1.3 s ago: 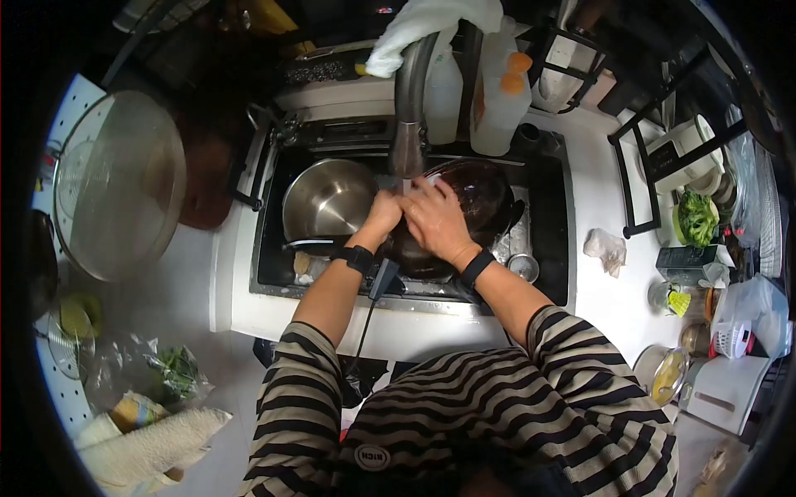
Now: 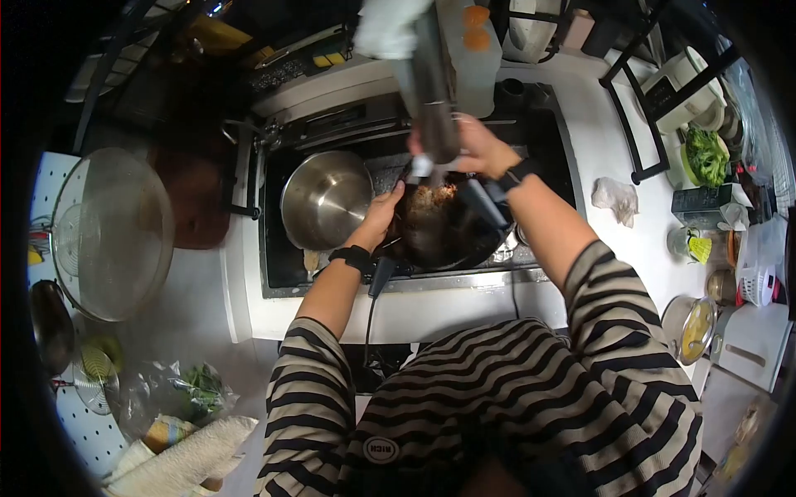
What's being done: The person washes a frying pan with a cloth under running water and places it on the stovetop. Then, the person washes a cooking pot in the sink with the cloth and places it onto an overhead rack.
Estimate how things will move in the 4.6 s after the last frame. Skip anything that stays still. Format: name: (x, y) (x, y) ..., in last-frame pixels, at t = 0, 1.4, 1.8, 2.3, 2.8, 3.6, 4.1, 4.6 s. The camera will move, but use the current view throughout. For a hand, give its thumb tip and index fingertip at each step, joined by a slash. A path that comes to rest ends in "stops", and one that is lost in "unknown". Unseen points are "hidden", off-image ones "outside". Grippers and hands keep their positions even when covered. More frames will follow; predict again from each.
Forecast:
frying pan with black handle: (448, 221) (480, 192) (469, 197) (480, 194) (493, 190) (466, 215) (458, 217) (464, 202)
small white cloth: (422, 165) (462, 168) (494, 168) (430, 196) (474, 180) hidden hidden (523, 191)
pull-out faucet spray head: (438, 130) (501, 123) stops
left hand: (397, 182)/(411, 197) (413, 155)/(417, 174) (429, 238)/(406, 189) (431, 239)/(408, 194) (432, 236)/(425, 234) (400, 261)/(390, 236) (404, 255)/(390, 235) (413, 228)/(405, 238)
right hand: (436, 114)/(418, 126) (443, 217)/(437, 186) (487, 183)/(501, 161) (451, 238)/(434, 219) (482, 228)/(475, 203) (485, 178)/(476, 176) (509, 208)/(506, 215) (519, 228)/(517, 205)

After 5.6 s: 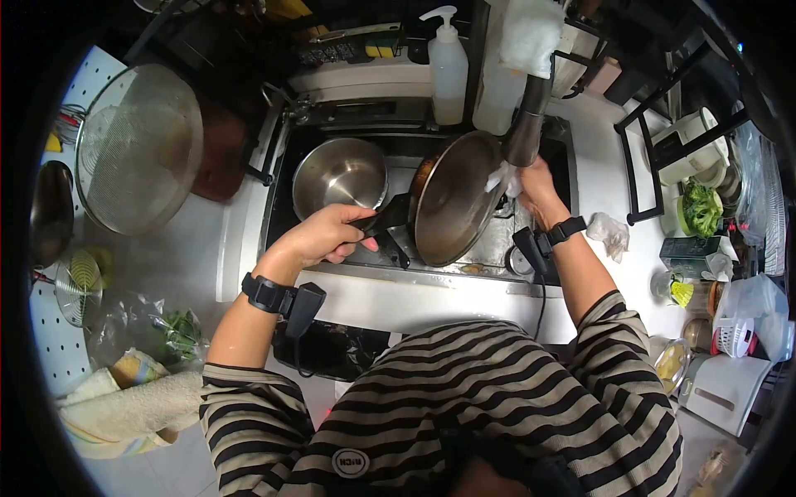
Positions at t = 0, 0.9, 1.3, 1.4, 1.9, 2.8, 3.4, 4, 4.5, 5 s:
frying pan with black handle: (453, 199) (429, 214) (423, 214) (418, 213) (423, 213) stops
small white cloth: (504, 179) (540, 151) (396, 131) (375, 146) (369, 145) (416, 145) (421, 154) (426, 161) (469, 180) (468, 118)
pull-out faucet spray head: (522, 139) (510, 144) (354, 160) (333, 171) (334, 174) (383, 169) (442, 149) (411, 162) (454, 190) (438, 141)
left hand: (359, 236)/(376, 215) (344, 219)/(346, 210) (332, 191)/(336, 185) (327, 188)/(336, 182) (343, 178)/(337, 175) (336, 204)/(334, 203) (311, 209)/(331, 216) (308, 207)/(329, 218) (299, 151)/(323, 178) (250, 105)/(290, 166)
right hand: (510, 157)/(505, 148) (538, 112)/(533, 125) (368, 133)/(377, 134) (345, 144)/(354, 145) (342, 152)/(361, 155) (398, 162)/(390, 148) (443, 156)/(447, 134) (402, 169)/(409, 154) (448, 192)/(448, 171) (444, 120)/(443, 97)

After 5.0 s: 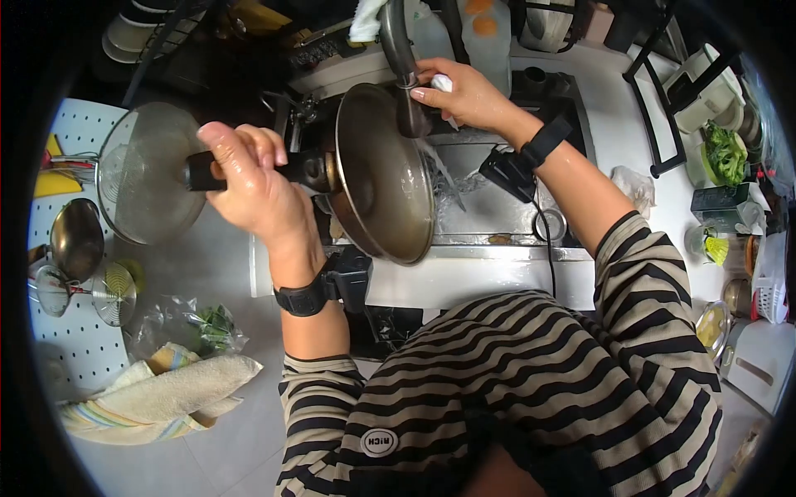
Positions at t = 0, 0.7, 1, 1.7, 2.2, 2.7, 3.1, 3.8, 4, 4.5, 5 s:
frying pan with black handle: (381, 174) (378, 158) (344, 185) (438, 213) (469, 249) (467, 241) (465, 242) (463, 250) (457, 255) (449, 260) (461, 251)
small white cloth: (442, 84) (393, 262) (394, 266) (563, 226) (582, 251) (608, 246) (622, 232) hidden hidden hidden hidden
left hand: (208, 125)/(253, 162) outside/(373, 137) unknown
right hand: (414, 91)/(415, 70) (369, 251)/(373, 251) (368, 264)/(372, 262) (538, 239)/(556, 217) (560, 260)/(568, 266) (621, 246)/(603, 261) (634, 246)/(618, 253) (580, 179)/(588, 161) (437, 139)/(425, 146) (510, 161)/(517, 129) (569, 176)/(564, 180)

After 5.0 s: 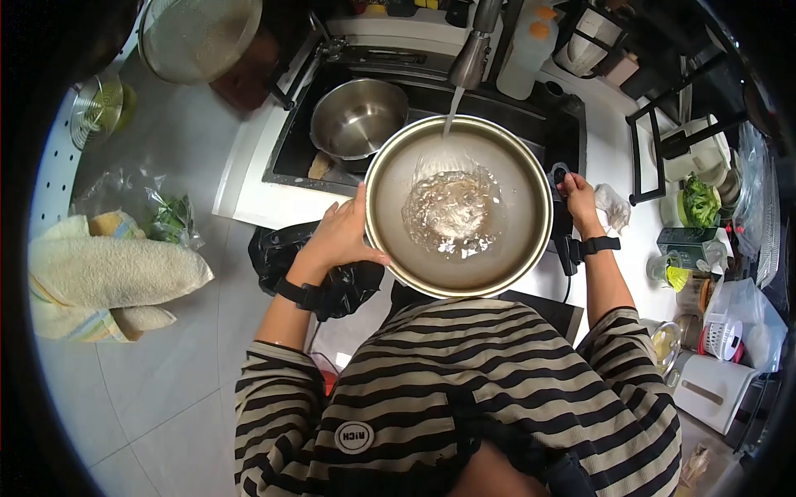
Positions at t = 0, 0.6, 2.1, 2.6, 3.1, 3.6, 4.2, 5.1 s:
frying pan with black handle: (458, 206) (427, 190) (505, 141) (534, 158) (551, 189) (552, 204) (476, 168) (481, 149)
pull-out faucet spray head: (470, 61) (470, 61) (470, 61) (470, 61) (470, 61) (470, 61) (474, 62) (529, 86)
left hand: (386, 261)/(371, 184) (325, 229)/(331, 172) (415, 222)/(429, 209) (439, 242)/(453, 231) (455, 280)/(464, 267) (498, 287)/(508, 266) (467, 186)/(479, 199) (475, 150)/(486, 163)
right hand: (565, 174)/(559, 177) (529, 145)/(517, 146) (599, 108)/(595, 111) (625, 114)/(623, 119) (647, 137)/(642, 139) (665, 123)/(650, 119) (493, 44)/(506, 34) (529, 68)/(532, 53)

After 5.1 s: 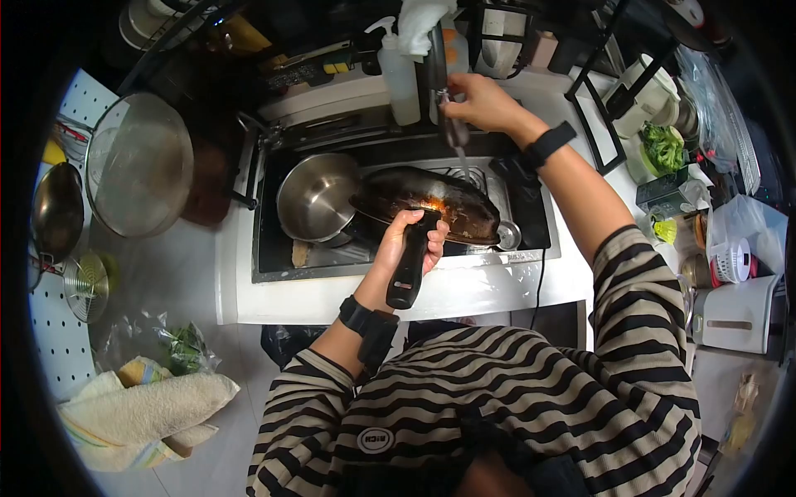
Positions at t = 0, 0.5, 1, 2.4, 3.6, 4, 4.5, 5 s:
frying pan with black handle: (427, 207) (468, 255) (496, 258) (500, 296) outside hidden hidden outside
pull-out faucet spray head: (453, 122) (433, 117) stops
left hand: (421, 212)/(437, 217) (415, 266)/(446, 268) (481, 332)/(510, 329) (443, 374)/(434, 363) outside outside outside outside
right hand: (446, 106)/(444, 87) (527, 163)/(535, 164) (541, 229)/(531, 230) (616, 206)/(582, 209) outside outside outside outside

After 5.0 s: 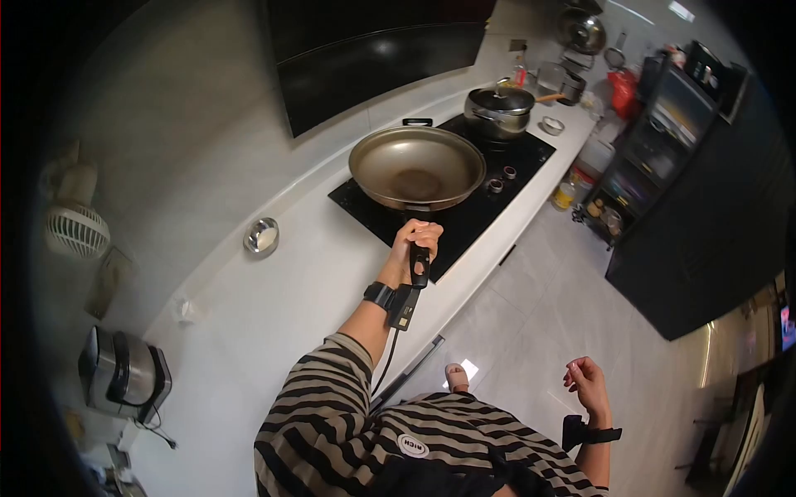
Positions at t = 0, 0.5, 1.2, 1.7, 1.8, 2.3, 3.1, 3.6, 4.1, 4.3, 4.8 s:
left hand: (425, 221)/(420, 228) (416, 209)/(441, 224) outside outside unknown
right hand: (572, 364)/(570, 369) (520, 263)/(522, 265) outside unknown

